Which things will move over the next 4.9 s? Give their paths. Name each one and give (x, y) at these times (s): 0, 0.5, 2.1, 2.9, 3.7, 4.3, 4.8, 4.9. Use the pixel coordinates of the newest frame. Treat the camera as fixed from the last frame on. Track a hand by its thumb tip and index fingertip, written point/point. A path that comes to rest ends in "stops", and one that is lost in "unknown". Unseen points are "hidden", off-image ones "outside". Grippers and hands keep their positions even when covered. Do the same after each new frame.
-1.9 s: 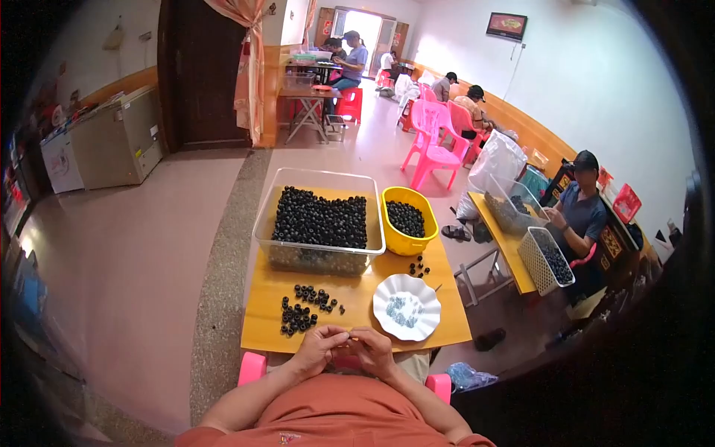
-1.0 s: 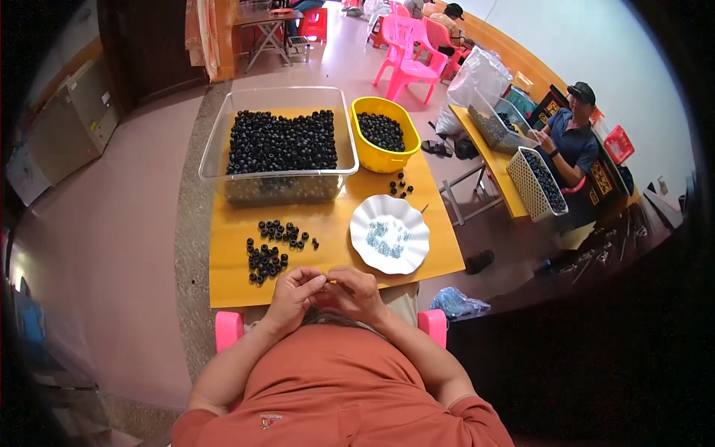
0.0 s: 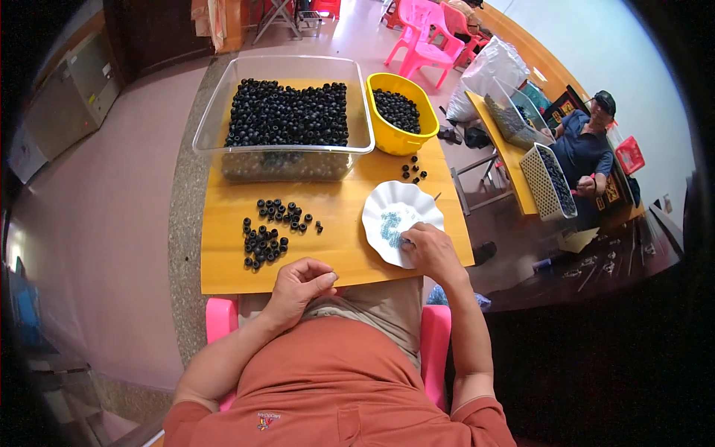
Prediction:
right hand: (408, 246)/(407, 239) (410, 242)/(409, 239) (416, 212)/(412, 209) (420, 231)/(416, 224) (419, 228)/(414, 220) (421, 225)/(418, 219) (366, 270)/(369, 263) (357, 274)/(360, 267)

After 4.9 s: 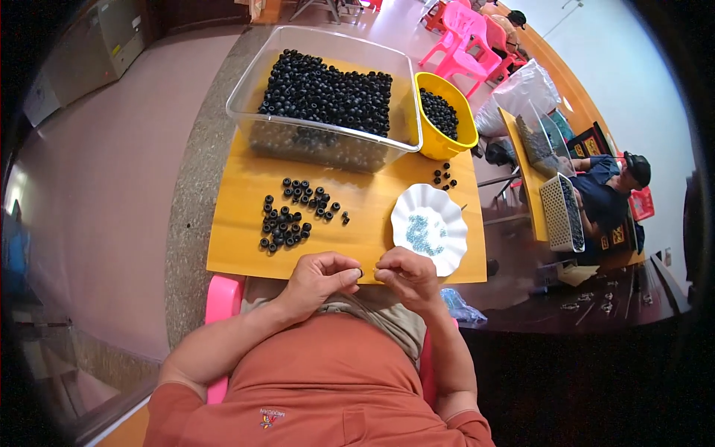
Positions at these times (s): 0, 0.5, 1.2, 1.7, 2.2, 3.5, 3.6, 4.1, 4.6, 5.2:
small black plastic plug: (345, 215) (345, 215) (345, 215) (345, 215) (346, 216) (361, 242) (361, 241) (366, 232) (365, 235) (357, 246)
small dark metal pin: (361, 273) (362, 274) (359, 268) (358, 263) hidden hidden hidden hidden hidden (352, 253)
left hand: (354, 273)/(358, 269) (354, 274)/(358, 271) (353, 270)/(358, 267) (351, 268)/(354, 260) (351, 265)/(356, 257) (346, 258)/(349, 252) (345, 259)/(348, 253) (345, 258)/(348, 252) (345, 258)/(348, 253) (345, 258)/(349, 244)
right hand: (379, 274)/(383, 267) (364, 281)/(368, 273) (361, 277)/(363, 267) (366, 267)/(362, 258) (352, 224)/(356, 210) (368, 236)/(362, 237) (367, 236)/(363, 238) (371, 236)/(365, 226) (368, 240)/(365, 229) (361, 248)/(359, 238)

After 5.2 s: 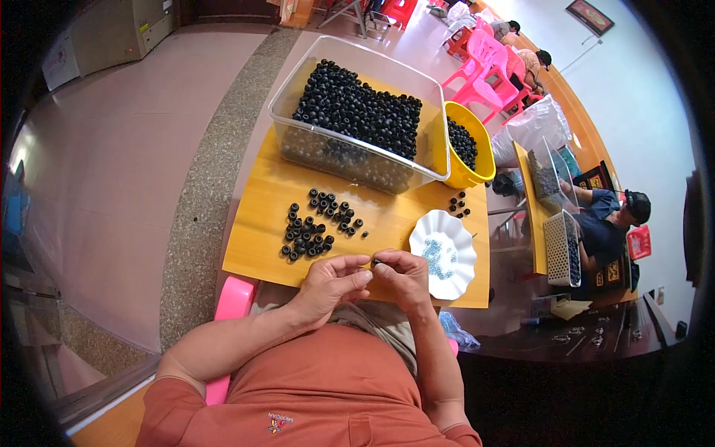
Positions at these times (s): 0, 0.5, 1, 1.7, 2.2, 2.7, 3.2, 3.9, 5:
small black plastic plug: (375, 263) (374, 263) (373, 263) (379, 278) (380, 278) (378, 280) (377, 280) (374, 276) (372, 275)
left hand: (364, 273)/(368, 260) (367, 275)/(373, 263) (368, 276)/(373, 263) (366, 278)/(368, 273) (369, 282)/(372, 277) (369, 283)/(374, 279) (369, 285)/(373, 281) (367, 281)/(370, 278) (366, 278)/(368, 276)
right hand: (378, 265)/(377, 256) (375, 268)/(375, 261) (375, 265)/(375, 261) (383, 282)/(382, 277) (382, 284)/(380, 279) (382, 284)/(381, 280) (380, 285)/(378, 280) (378, 281)/(377, 274) (369, 285)/(377, 273)

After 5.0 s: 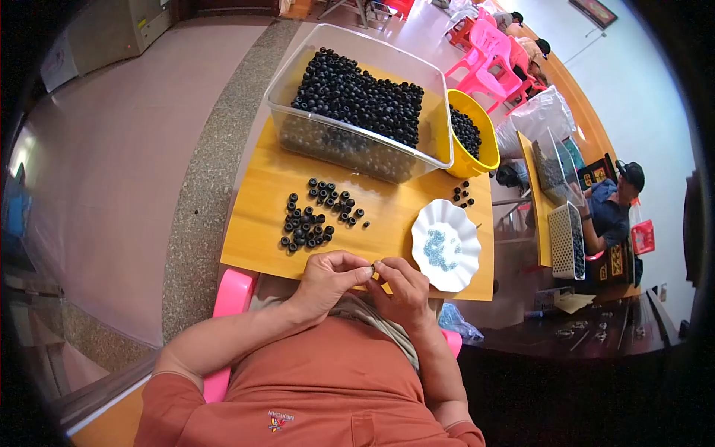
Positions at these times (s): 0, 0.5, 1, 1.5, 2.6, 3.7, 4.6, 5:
small black plastic plug: (373, 267) (373, 268) (370, 267) (372, 267) (373, 264) (407, 249) (522, 147) hidden
right hand: (371, 277)/(379, 265) (370, 278)/(378, 267) (367, 277)/(376, 266) (369, 275)/(376, 266) (369, 270)/(378, 259) (400, 252)/(415, 242) (514, 145)/(520, 140) (501, 153)/(507, 149)

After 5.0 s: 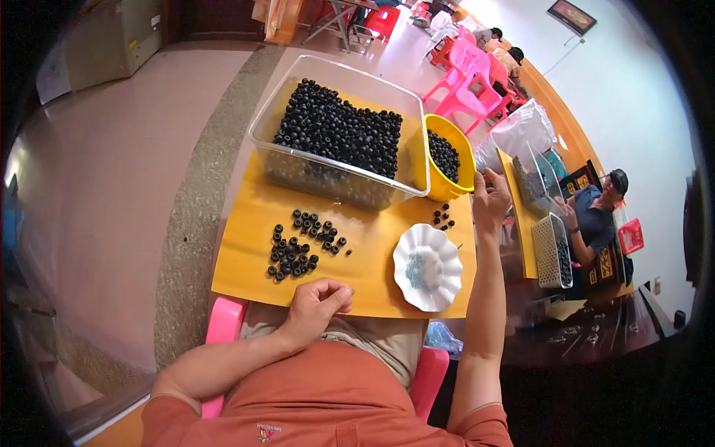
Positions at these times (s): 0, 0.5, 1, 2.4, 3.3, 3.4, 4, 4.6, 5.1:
right hand: (479, 176)/(485, 171) (443, 230)/(447, 225) (367, 267)/(371, 258) (356, 303)/(355, 287) (362, 301)/(357, 294) (362, 301)/(357, 294) (356, 302)/(358, 289) (388, 291)/(393, 285) (440, 267)/(438, 259)

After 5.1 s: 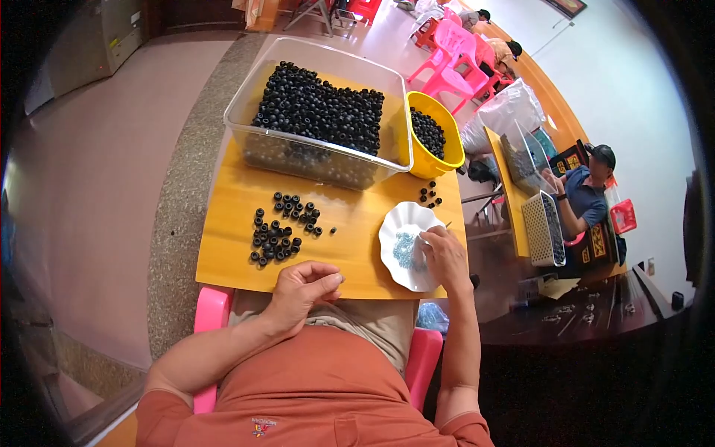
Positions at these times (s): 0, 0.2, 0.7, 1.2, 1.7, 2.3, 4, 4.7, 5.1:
small black plastic plug: (333, 230) (333, 230) (333, 230) (333, 230) (333, 230) (333, 230) (333, 228) (344, 251) (353, 254)
right hand: (428, 245)/(425, 237) (426, 247)/(423, 240) (426, 247)/(424, 245) (431, 243)/(429, 238) (357, 281)/(356, 278) (352, 280)/(351, 279) (340, 234)/(341, 225) (347, 252)/(349, 247) (358, 251)/(354, 245)

